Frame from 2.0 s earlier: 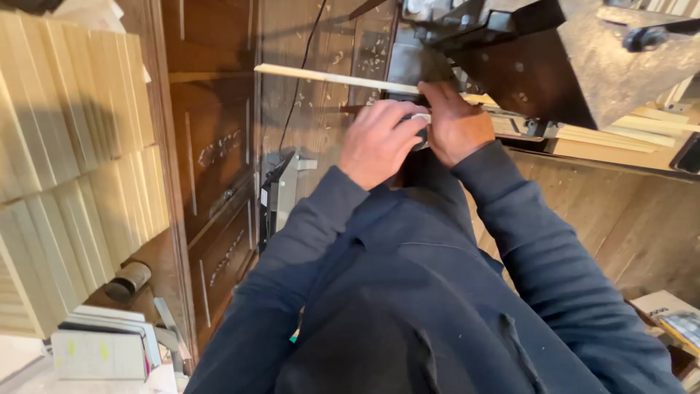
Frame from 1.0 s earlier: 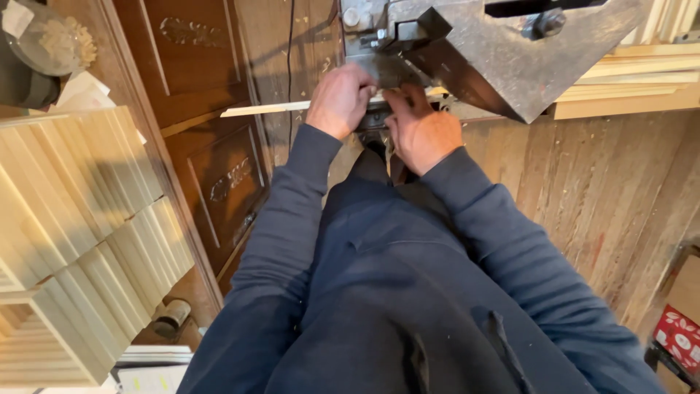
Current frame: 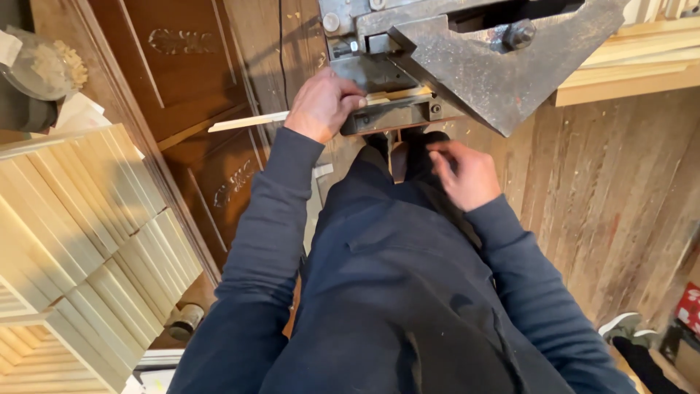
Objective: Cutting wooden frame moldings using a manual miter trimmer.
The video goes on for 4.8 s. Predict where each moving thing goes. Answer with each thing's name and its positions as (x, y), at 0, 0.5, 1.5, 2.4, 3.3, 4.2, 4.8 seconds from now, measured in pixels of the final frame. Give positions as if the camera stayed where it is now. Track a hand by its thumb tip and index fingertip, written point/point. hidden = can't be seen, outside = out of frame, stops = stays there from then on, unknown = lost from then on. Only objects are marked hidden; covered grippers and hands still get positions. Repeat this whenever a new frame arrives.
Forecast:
long pale wooden molding strip: (381, 98) (376, 98) (373, 101) (384, 102) (407, 93) (401, 96) (330, 97)
left hand: (361, 101)/(359, 95) (361, 100)/(358, 96) (360, 103)/(356, 101) (365, 105)/(361, 100) (395, 93)/(391, 88) (395, 93)/(389, 88) (409, 80)/(401, 77)
right hand: (436, 154)/(435, 148) (419, 157)/(418, 150) (377, 126)/(386, 90) (561, 121)/(552, 129) (564, 63)/(553, 51) (522, 109)/(514, 116) (392, 120)/(408, 69)

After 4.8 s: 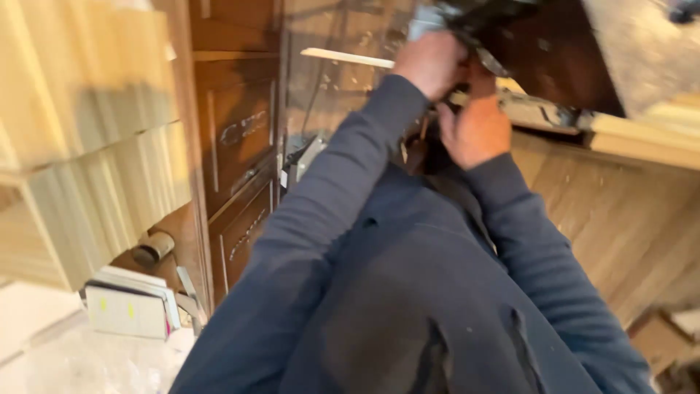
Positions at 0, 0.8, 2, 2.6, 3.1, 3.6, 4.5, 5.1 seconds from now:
long pale wooden molding strip: (383, 63) (401, 73) (405, 75) (421, 71) (464, 72) (492, 69) (472, 71) (475, 72)
left hand: (462, 70)/(455, 67) (302, 62)/(296, 36) (323, 54)/(316, 42) (281, 53)/(276, 29) (448, 65)/(454, 61) (451, 63)/(457, 57) (457, 68)/(456, 62) (459, 67)/(462, 60)
right hand: (439, 102)/(475, 55) (439, 96)/(442, 81) (438, 93)/(439, 86) (440, 97)/(447, 75) (452, 97)/(475, 57) (447, 101)/(470, 61) (610, 119)/(603, 101) (571, 79)/(579, 68)

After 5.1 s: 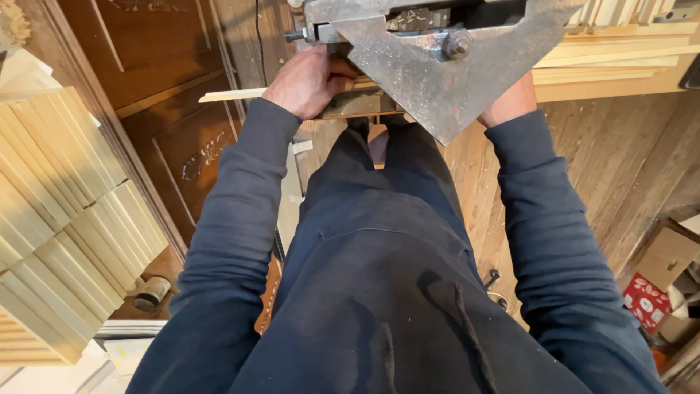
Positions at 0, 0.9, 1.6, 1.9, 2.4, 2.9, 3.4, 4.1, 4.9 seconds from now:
right hand: (462, 68)/(468, 53) (447, 82)/(447, 59) (449, 84)/(448, 64) (449, 82)/(450, 64) (455, 76)/(452, 54) (460, 72)/(452, 50) (456, 79)/(454, 65) (460, 88)/(464, 69) (474, 108)/(477, 82)

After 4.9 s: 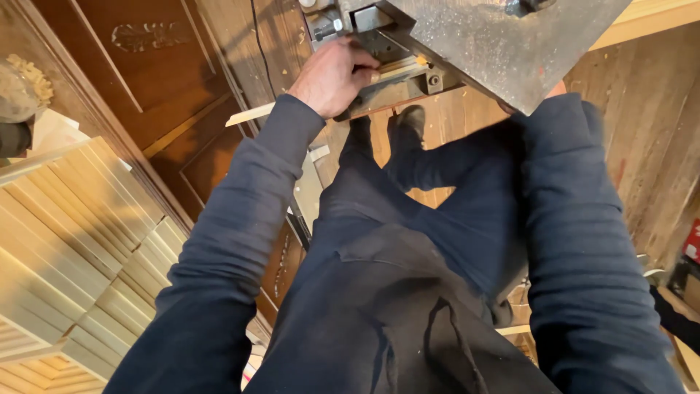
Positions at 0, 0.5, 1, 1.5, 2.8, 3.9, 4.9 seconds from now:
long pale wooden molding strip: (398, 70) (400, 69) (398, 69) (399, 68) (404, 66) (400, 71) (478, 49)
right hand: (504, 69)/(502, 41) (483, 50)/(487, 21) (489, 48)/(493, 18) (493, 49)/(492, 23) (507, 40)/(500, 20) (499, 44)/(501, 18) (496, 48)/(497, 36)

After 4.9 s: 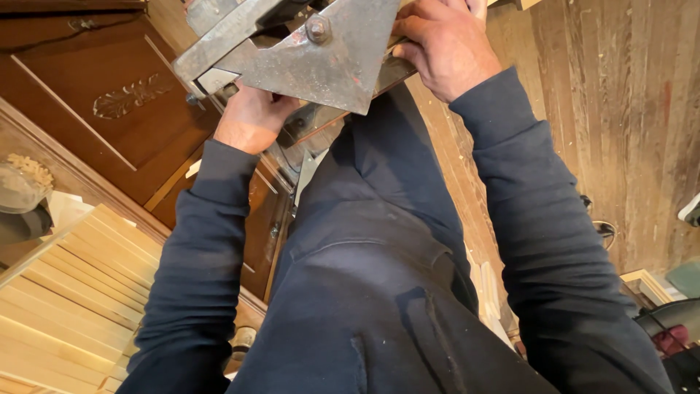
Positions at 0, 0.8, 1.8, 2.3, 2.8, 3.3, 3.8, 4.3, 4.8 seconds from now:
long pale wooden molding strip: (387, 55) (323, 92) (327, 83) (323, 90) (324, 82) (319, 90) (320, 91) (323, 89) (327, 90)
left hand: (295, 99)/(290, 80) (303, 100)/(300, 93) (300, 96)/(300, 86) (297, 101)/(295, 90) (293, 98)/(292, 87) (293, 102)/(293, 92) (298, 102)/(295, 95) (299, 101)/(299, 94) (303, 102)/(302, 94)
right hand: (403, 51)/(401, 38) (414, 54)/(400, 42) (423, 51)/(415, 37) (395, 57)/(386, 39) (418, 58)/(398, 32) (397, 47)/(391, 24) (407, 37)/(400, 10) (411, 83)/(402, 56) (372, 82)/(365, 93)

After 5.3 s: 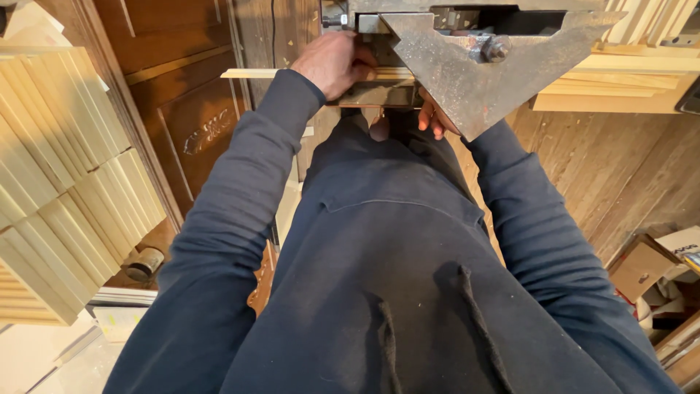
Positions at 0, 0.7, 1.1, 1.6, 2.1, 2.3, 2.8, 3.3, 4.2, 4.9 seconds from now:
long pale wooden molding strip: (394, 74) (382, 72) (383, 71) (392, 71) (367, 77) (367, 74) (351, 75) (334, 83) (331, 86) (342, 77)
small wooden offcut: hidden (478, 122) (550, 79) (561, 91) (367, 110) (365, 107) (368, 105) (358, 109) (350, 110) (353, 105)
left hand: (368, 73)/(369, 65) (362, 69)/(363, 60) (363, 69)/(363, 61) (368, 71)/(365, 62) (363, 67)/(366, 60) (360, 68)/(354, 59) (329, 81)/(319, 72) (209, 90)/(198, 65) (237, 78)/(233, 69) (327, 79)/(328, 69)
right hand: (428, 82)/(421, 98) (475, 109)/(469, 90) (552, 69)/(563, 51) (554, 79)/(567, 73) (359, 105)/(372, 54) (360, 102)/(372, 57) (359, 100)/(366, 68) (351, 108)/(349, 83) (342, 109)/(342, 85) (348, 103)/(352, 70)

